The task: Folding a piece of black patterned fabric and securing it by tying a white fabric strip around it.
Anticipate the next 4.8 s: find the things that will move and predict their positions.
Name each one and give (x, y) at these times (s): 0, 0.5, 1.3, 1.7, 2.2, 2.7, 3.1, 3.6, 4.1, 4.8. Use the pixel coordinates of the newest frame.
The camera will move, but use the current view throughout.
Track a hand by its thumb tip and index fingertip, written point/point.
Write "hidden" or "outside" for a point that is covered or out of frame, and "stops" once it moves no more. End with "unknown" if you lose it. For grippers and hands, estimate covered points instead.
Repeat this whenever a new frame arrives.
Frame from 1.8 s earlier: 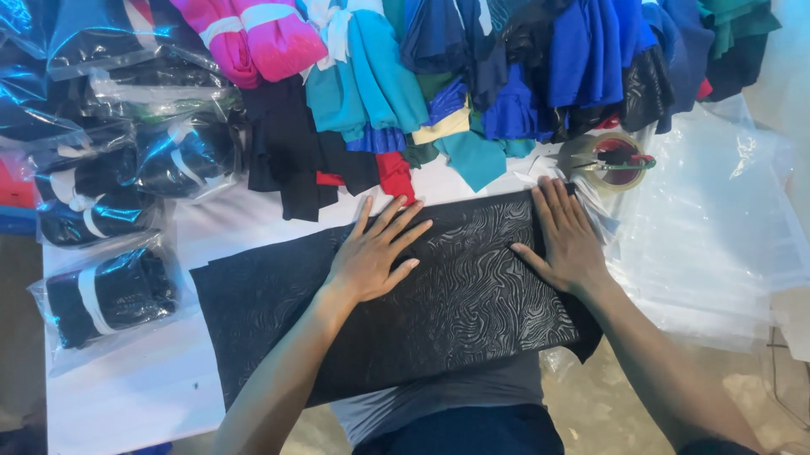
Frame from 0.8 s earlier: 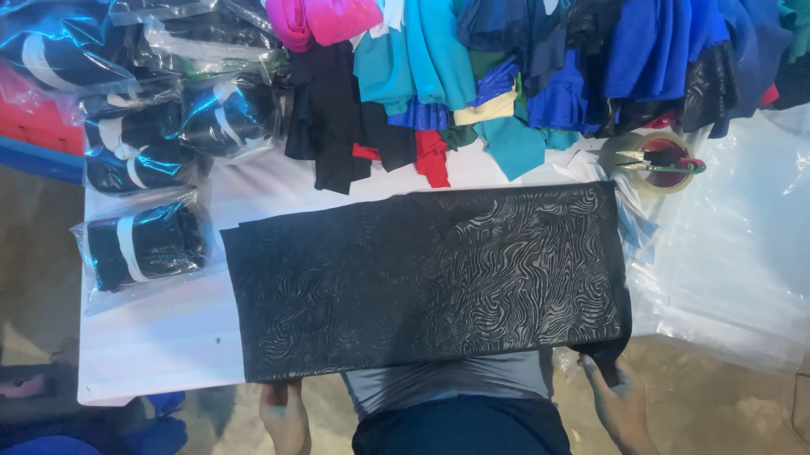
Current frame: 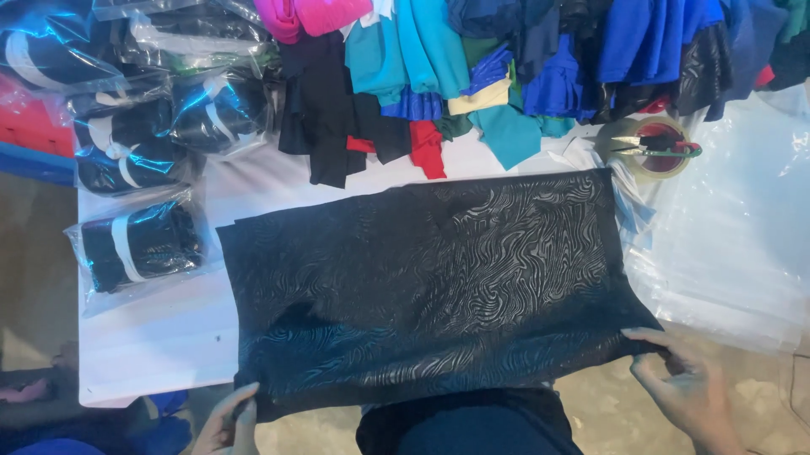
black patterned fabric: (433, 293) (430, 268) (430, 245) (434, 240) (433, 235) (432, 235) stops
left hand: (254, 400)/(255, 385) (213, 357)/(232, 341) (244, 262)/(243, 244) (233, 233)/(240, 231) (230, 226)/(238, 229) (248, 226)/(227, 212) (356, 263)/(337, 222) (290, 294)/(255, 261) (260, 303)/(248, 311) (251, 305)/(212, 294)
right hand: (645, 362)/(628, 336) (648, 297)/(638, 284) (620, 190)/(611, 188) (617, 174)/(610, 171) (610, 168)/(609, 163) (600, 176)/(610, 160) (496, 230)/(506, 178) (549, 240)/(563, 183) (505, 282)/(505, 262) (456, 291)/(457, 278)

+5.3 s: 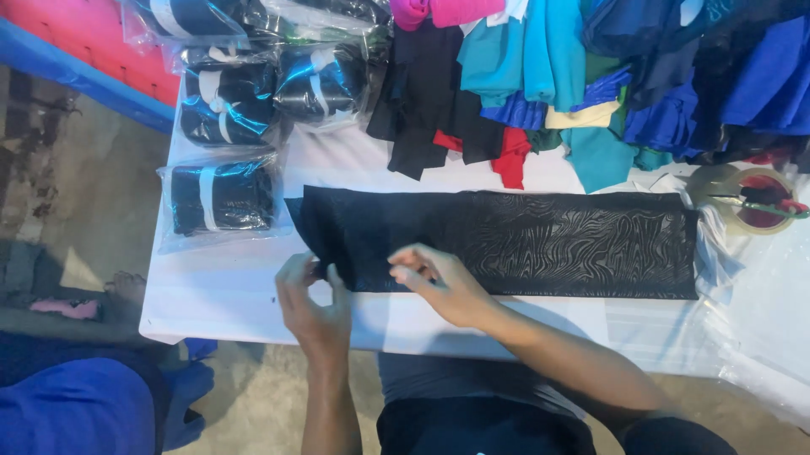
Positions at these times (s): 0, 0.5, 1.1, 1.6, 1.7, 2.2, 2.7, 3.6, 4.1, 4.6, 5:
black patterned fabric: (496, 243) (537, 242) (550, 243) (563, 242) (576, 241) (601, 241) (600, 244) (567, 247) (453, 250) (451, 250) (466, 252)
left hand: (324, 267)/(309, 252) (460, 287)/(472, 275) (430, 287)/(409, 246) (477, 290)/(467, 255) (488, 291)/(481, 254) (523, 290)/(503, 247) (508, 235)/(486, 209) (472, 204)/(469, 198) (359, 202)/(351, 183) (357, 240)/(351, 244) (391, 191)/(387, 190)
right hand: (399, 270)/(390, 263) (419, 253)/(452, 208) (522, 201)/(503, 215) (662, 209)/(646, 224) (691, 210)/(667, 209) (728, 218)/(733, 206) (646, 255)/(660, 242) (662, 300)/(692, 279) (578, 280)/(586, 260) (502, 217)/(505, 197) (533, 262)/(535, 257)

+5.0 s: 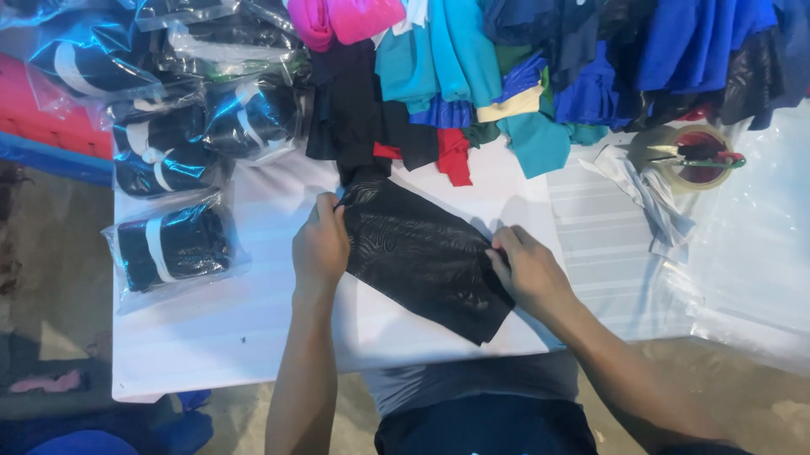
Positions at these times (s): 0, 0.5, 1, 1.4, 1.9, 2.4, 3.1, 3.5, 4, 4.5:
black patterned fabric: (424, 257) (450, 290) (456, 307) (463, 251) (460, 251) (461, 251) (465, 251) (464, 250) (465, 243) (462, 234)
left hand: (340, 208)/(335, 208) (414, 214)/(430, 204) (426, 253)/(432, 240) (402, 159)/(413, 143) (446, 230)/(434, 185) (446, 235)/(430, 182) (418, 341)/(433, 335) (422, 324)/(434, 325) (429, 314)/(433, 309) (424, 307)/(432, 305)
right hand: (491, 254)/(494, 249) (483, 254)/(487, 216) (500, 257)/(495, 254) (495, 155)/(493, 140) (456, 233)/(457, 188) (451, 227)/(460, 172) (531, 308)/(517, 305) (520, 331)/(520, 320) (511, 360)/(511, 312) (510, 304)/(513, 302)

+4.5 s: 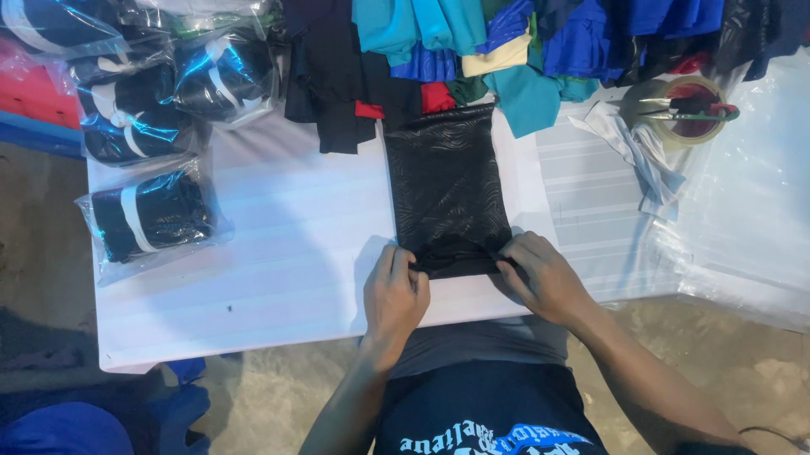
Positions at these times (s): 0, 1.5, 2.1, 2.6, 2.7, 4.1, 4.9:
black patterned fabric: (447, 193) (446, 191) (444, 185) (442, 181) (443, 181) (443, 181) (447, 211)
left hand: (409, 268)/(417, 265) (418, 279)/(426, 265) (410, 254)/(416, 250) (401, 235)/(410, 231) (404, 228)/(410, 224) (405, 247)/(412, 234) (402, 247)/(406, 240)
right hand: (497, 263)/(500, 261) (496, 269)/(500, 264) (494, 253)/(495, 251) (497, 223)/(497, 217) (495, 216)/(499, 212) (486, 239)/(489, 232) (494, 240)/(490, 235)

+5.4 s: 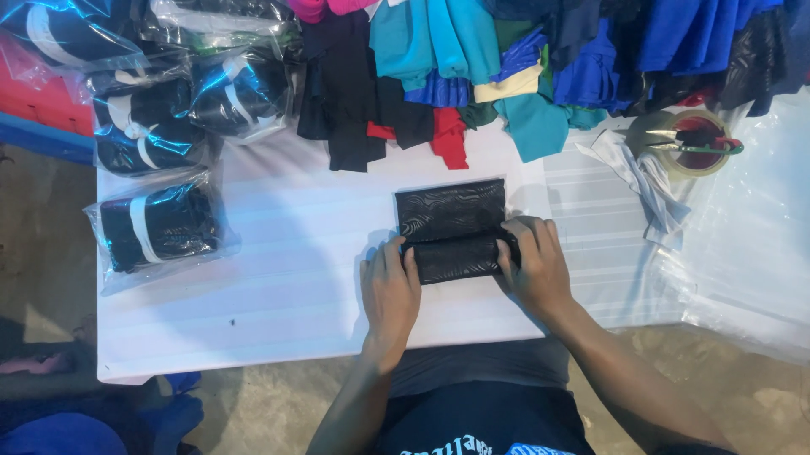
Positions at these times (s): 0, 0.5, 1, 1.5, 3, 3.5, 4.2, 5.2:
black patterned fabric: (453, 233) (454, 231) (454, 223) (451, 205) (463, 243) (466, 245) (468, 249) (469, 234)
left hand: (408, 248)/(405, 238) (429, 293)/(430, 272) (416, 252)/(424, 247) (403, 183)/(400, 170) (455, 219)/(437, 216) (453, 197)/(452, 204) (466, 195)/(466, 189) (455, 176)/(459, 163)
right hand: (497, 239)/(502, 231) (494, 274)/(488, 258) (495, 240)/(496, 233) (486, 178)/(488, 169) (478, 249)/(493, 224) (482, 248)/(499, 217) (476, 199)/(474, 186) (463, 180)/(473, 184)

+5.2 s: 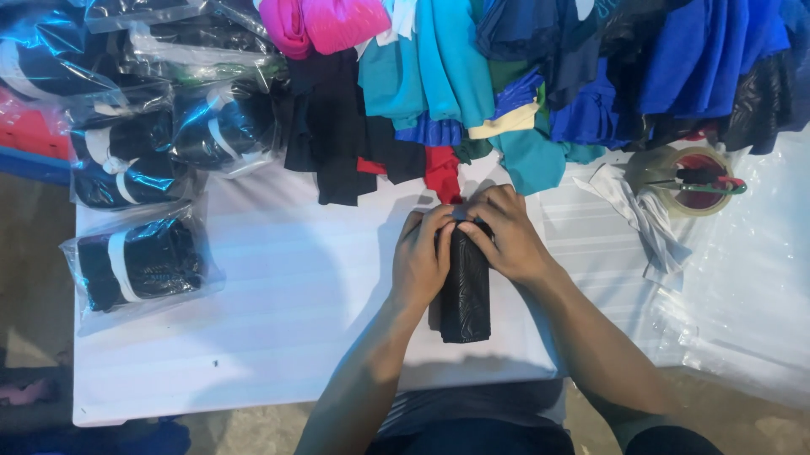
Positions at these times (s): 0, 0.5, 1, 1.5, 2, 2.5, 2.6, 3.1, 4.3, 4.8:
black patterned fabric: (464, 281) (465, 281) (459, 257) (457, 244) (459, 248) (452, 236) stops
left hand: (450, 222)/(454, 208) (452, 224)/(454, 225) (409, 212)/(405, 212) (397, 221)/(395, 214) (445, 243)/(437, 203) (438, 256)/(410, 222) (439, 252)/(405, 212) (391, 215)/(399, 208) (397, 209)/(396, 192) (395, 210)/(402, 200)
right hand: (459, 222)/(469, 225) (462, 216)/(465, 215) (460, 279)/(459, 235) (489, 211)/(492, 204) (470, 233)/(488, 222) (469, 229)/(489, 218) (474, 219)/(494, 212) (487, 209)/(502, 208) (498, 201)/(492, 206) (506, 198)/(496, 204)

